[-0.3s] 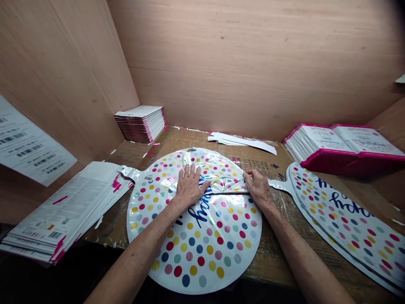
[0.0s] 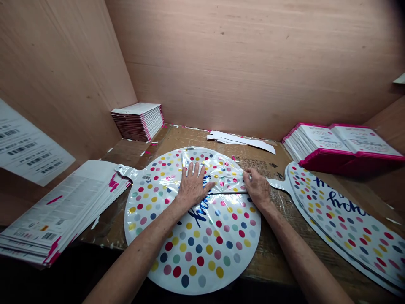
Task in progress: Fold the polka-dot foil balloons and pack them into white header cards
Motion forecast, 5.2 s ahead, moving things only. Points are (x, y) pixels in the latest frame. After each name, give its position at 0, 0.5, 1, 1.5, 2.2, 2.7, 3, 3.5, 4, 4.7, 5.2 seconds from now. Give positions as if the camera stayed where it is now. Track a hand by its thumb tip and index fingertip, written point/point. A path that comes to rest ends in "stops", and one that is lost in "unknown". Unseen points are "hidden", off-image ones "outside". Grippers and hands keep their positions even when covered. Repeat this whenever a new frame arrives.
polka-dot foil balloon: (213, 175) (211, 177) (213, 185) (211, 209) (209, 174) (211, 175) (215, 184) (208, 203) (199, 211) (194, 186) (196, 197)
left hand: (214, 181)/(204, 166) (199, 170)/(186, 160) (196, 205)/(194, 182) (180, 243)/(209, 216) (194, 175)/(189, 159) (205, 176)/(197, 164) (197, 167)/(190, 157) (189, 216)/(204, 204) (175, 219)/(187, 212) (169, 194)/(165, 188) (178, 208)/(190, 200)
right hand: (244, 174)/(244, 171) (227, 190)/(222, 170) (256, 205)/(252, 190) (241, 216)/(223, 197) (231, 171)/(233, 180) (234, 191)/(225, 181) (239, 206)/(237, 208) (201, 240)/(196, 219) (218, 217)/(205, 208) (181, 202)/(178, 198) (212, 210)/(202, 206)

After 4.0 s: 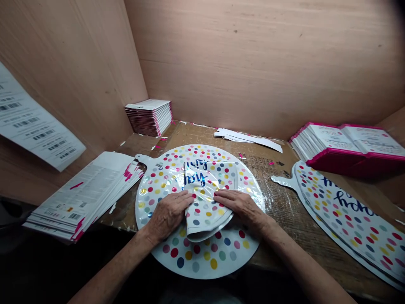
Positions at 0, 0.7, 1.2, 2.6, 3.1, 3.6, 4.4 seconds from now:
polka-dot foil balloon: (208, 201) (203, 178) (205, 188) (201, 211) (204, 214) (205, 210) (223, 231)
white header card: (85, 189) (85, 189) (85, 189) (85, 189) (97, 185) (100, 174) (194, 194)
left hand: (186, 207)/(196, 201) (180, 184)/(174, 179) (188, 197)/(199, 191) (139, 186)/(134, 182) (103, 189)/(99, 197) (111, 179)/(106, 188) (197, 205)/(193, 196)
right hand: (225, 207)/(214, 199) (191, 192)/(187, 189) (220, 199)/(211, 196) (194, 193)/(199, 197) (199, 192)/(205, 199) (202, 190)/(206, 196) (219, 209)/(220, 214)

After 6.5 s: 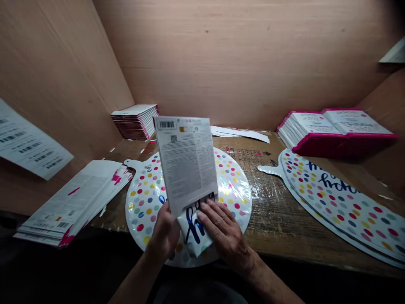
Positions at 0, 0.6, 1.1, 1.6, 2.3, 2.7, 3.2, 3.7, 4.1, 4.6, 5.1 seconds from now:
polka-dot foil balloon: (197, 226) (188, 206) hidden hidden hidden hidden hidden hidden hidden hidden hidden
polka-dot foil balloon: (225, 190) (225, 190) (225, 190) (225, 190) (225, 190) (225, 190) (225, 190) (225, 190) (225, 190) (225, 190) (184, 189)
white header card: (187, 162) (183, 171) (194, 183) (218, 206) (225, 207) (226, 207) (238, 205) (193, 173) (161, 148) (136, 109) (136, 109)
left hand: (172, 201)/(186, 184) (162, 192)/(195, 176) (181, 182)/(196, 194) (221, 210)/(226, 198) (227, 214)/(229, 197) (225, 261)/(222, 236) (222, 219)/(207, 201) (189, 186)/(187, 187) (143, 155)/(144, 164) (132, 146)/(127, 154) (151, 205)/(153, 216)
right hand: (212, 231)/(198, 218) (195, 211)/(187, 194) (198, 224)/(190, 208) (230, 228)/(225, 225) (238, 260)/(248, 256) (240, 252)/(234, 242) (248, 249)/(242, 236) (191, 196)/(196, 197) (153, 210)/(152, 211) (153, 184)/(155, 189) (138, 181)/(140, 180)

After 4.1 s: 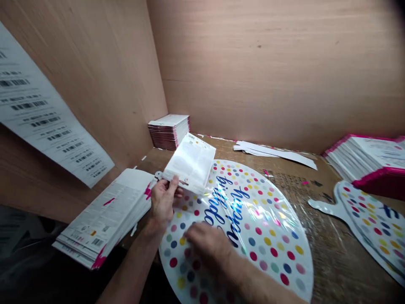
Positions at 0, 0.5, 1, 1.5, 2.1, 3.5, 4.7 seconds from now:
polka-dot foil balloon: (231, 220) (231, 220) (245, 225) (246, 228) (245, 229) (259, 227) (250, 204)
white header card: (191, 162) (168, 118) stops
left hand: (181, 174)/(178, 181) (166, 158)/(160, 167) (180, 229)/(181, 243) (172, 209)/(172, 215) (170, 195)/(169, 193) (292, 299)/outside (240, 198)/(240, 203)
right hand: (186, 240)/(185, 241) (184, 204)/(185, 210) (167, 198)/(168, 196) (180, 193)/(182, 198) (194, 193)/(192, 200) outside (292, 198)/(298, 208)

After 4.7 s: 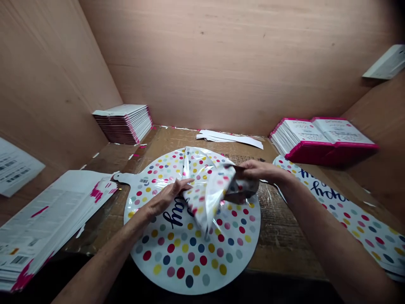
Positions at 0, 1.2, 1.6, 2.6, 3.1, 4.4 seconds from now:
polka-dot foil balloon: (212, 187) (209, 173) (232, 185) (171, 189) (180, 187) (197, 190)
left hand: (186, 181)/(194, 187) (200, 179)/(192, 166) (205, 203)/(209, 180) (154, 206)/(150, 209) unknown
right hand: (235, 175)/(241, 183) (228, 185)/(218, 178) (220, 208)/(219, 204) (188, 184)/(194, 192) (169, 208)/(165, 200) (198, 179)/(203, 174)

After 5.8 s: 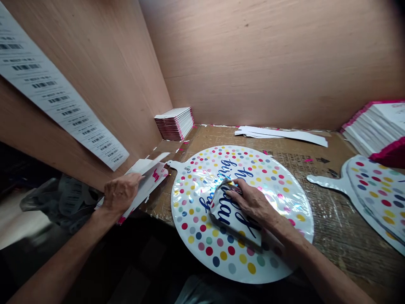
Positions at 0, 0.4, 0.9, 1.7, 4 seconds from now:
polka-dot foil balloon: (234, 215) (275, 239) (237, 228) (244, 226) hidden
white header card: (139, 176) (214, 201) (210, 185) (215, 174) (227, 185)
left hand: (146, 178)/(145, 185) (203, 198)/(209, 192) (213, 202)/(211, 204) (223, 199)/(220, 201) (212, 188)/(237, 194)
right hand: (231, 190)/(233, 191) (269, 208)/(273, 217) (234, 210)/(235, 194) (240, 199)/(249, 208) (231, 222)/(223, 207)

